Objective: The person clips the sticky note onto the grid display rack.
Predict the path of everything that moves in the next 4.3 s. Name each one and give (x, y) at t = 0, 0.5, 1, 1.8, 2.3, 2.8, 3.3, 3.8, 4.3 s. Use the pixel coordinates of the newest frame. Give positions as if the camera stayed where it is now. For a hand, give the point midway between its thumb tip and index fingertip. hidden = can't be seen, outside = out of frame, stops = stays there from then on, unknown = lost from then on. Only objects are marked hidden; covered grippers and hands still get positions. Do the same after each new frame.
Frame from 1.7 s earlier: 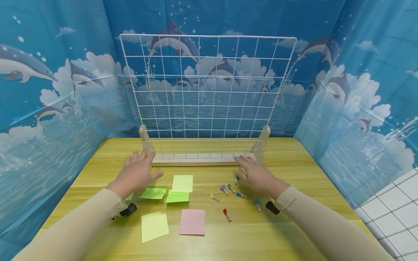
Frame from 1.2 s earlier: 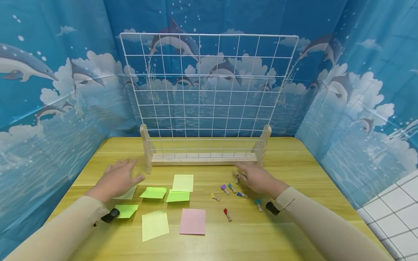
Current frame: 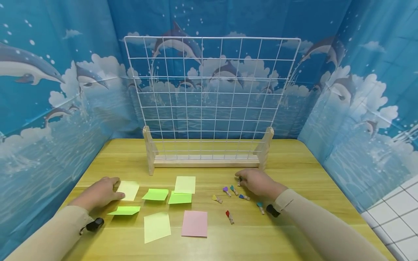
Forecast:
pale yellow sticky note: (128, 191) (128, 190) (128, 190) (128, 190) (128, 192) (126, 194) (124, 195) (127, 178) (139, 153)
dark green heart clothespin: (240, 181) (239, 182) (238, 184) (239, 183) (237, 181) (234, 179) (234, 178) (231, 174) (223, 169)
left hand: (129, 187) (131, 188) (131, 187) (134, 184) (134, 187) (134, 187) (133, 186) (131, 170) (142, 146)
right hand: (244, 179) (243, 180) (245, 183) (247, 184) (247, 182) (241, 179) (240, 178) (239, 173) (232, 168)

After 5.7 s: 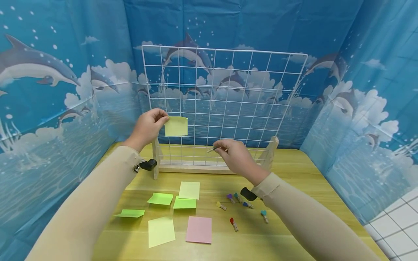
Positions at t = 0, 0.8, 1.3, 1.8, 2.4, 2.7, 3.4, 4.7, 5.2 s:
dark green heart clothespin: (214, 149) (198, 133) (193, 122) (189, 114) (186, 112) stops
left hand: (175, 118) (181, 112) stops
right hand: (220, 149) (206, 132) (201, 122) (196, 113) (194, 110) (194, 110) (193, 111) stops

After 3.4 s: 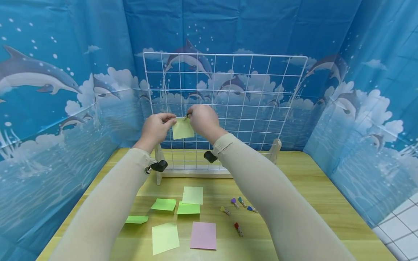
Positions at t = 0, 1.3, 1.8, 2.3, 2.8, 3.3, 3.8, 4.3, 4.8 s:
left hand: (183, 118) (182, 118) (183, 118) (184, 117) (184, 117) (180, 118) (175, 127) (173, 134) (175, 140)
right hand: (194, 115) (191, 114) (191, 114) (193, 114) (199, 119) (211, 126) (224, 134) (230, 142) (235, 146)

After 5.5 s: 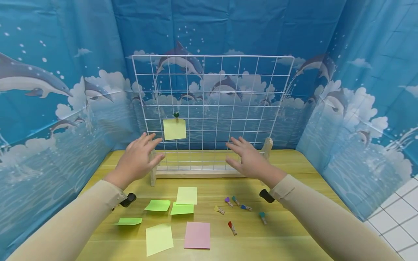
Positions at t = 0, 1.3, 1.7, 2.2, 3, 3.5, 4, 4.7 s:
left hand: (170, 147) (178, 161) (181, 166) (185, 173) (188, 183) (187, 186) (185, 191) (186, 195)
right hand: (232, 152) (239, 163) (239, 168) (240, 173) (241, 180) (243, 188) (245, 194) (246, 202)

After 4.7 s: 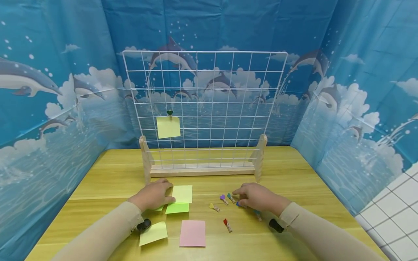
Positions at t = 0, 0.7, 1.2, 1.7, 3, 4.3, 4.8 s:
pale yellow sticky note: (182, 194) (182, 194) (182, 194) (182, 194) (182, 193) (182, 191) (183, 183)
dark blue heart clothespin: (240, 204) (239, 203) (240, 203) (240, 203) (241, 203) (242, 198) (242, 196)
left hand: (181, 194) (182, 195) (182, 195) (182, 195) (185, 192) (188, 181) (188, 175)

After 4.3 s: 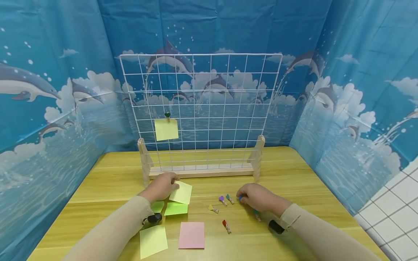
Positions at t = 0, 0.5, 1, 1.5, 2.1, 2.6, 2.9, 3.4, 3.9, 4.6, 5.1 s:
pale yellow sticky note: (181, 193) (181, 185) (183, 171) (185, 160) (188, 145) (189, 135) (189, 132) (189, 128) stops
dark blue heart clothespin: (240, 199) (240, 197) (240, 194) (239, 194) (239, 193) (238, 193) (239, 193) (238, 193) (230, 177) (207, 134) (195, 119)
left hand: (186, 183) (186, 176) (186, 163) (187, 152) (188, 136) (189, 126) (188, 123) (187, 117) stops
right hand: (246, 199) (245, 197) (245, 193) (244, 193) (244, 193) (243, 192) (243, 191) (242, 191) (236, 176) (215, 134) (203, 118)

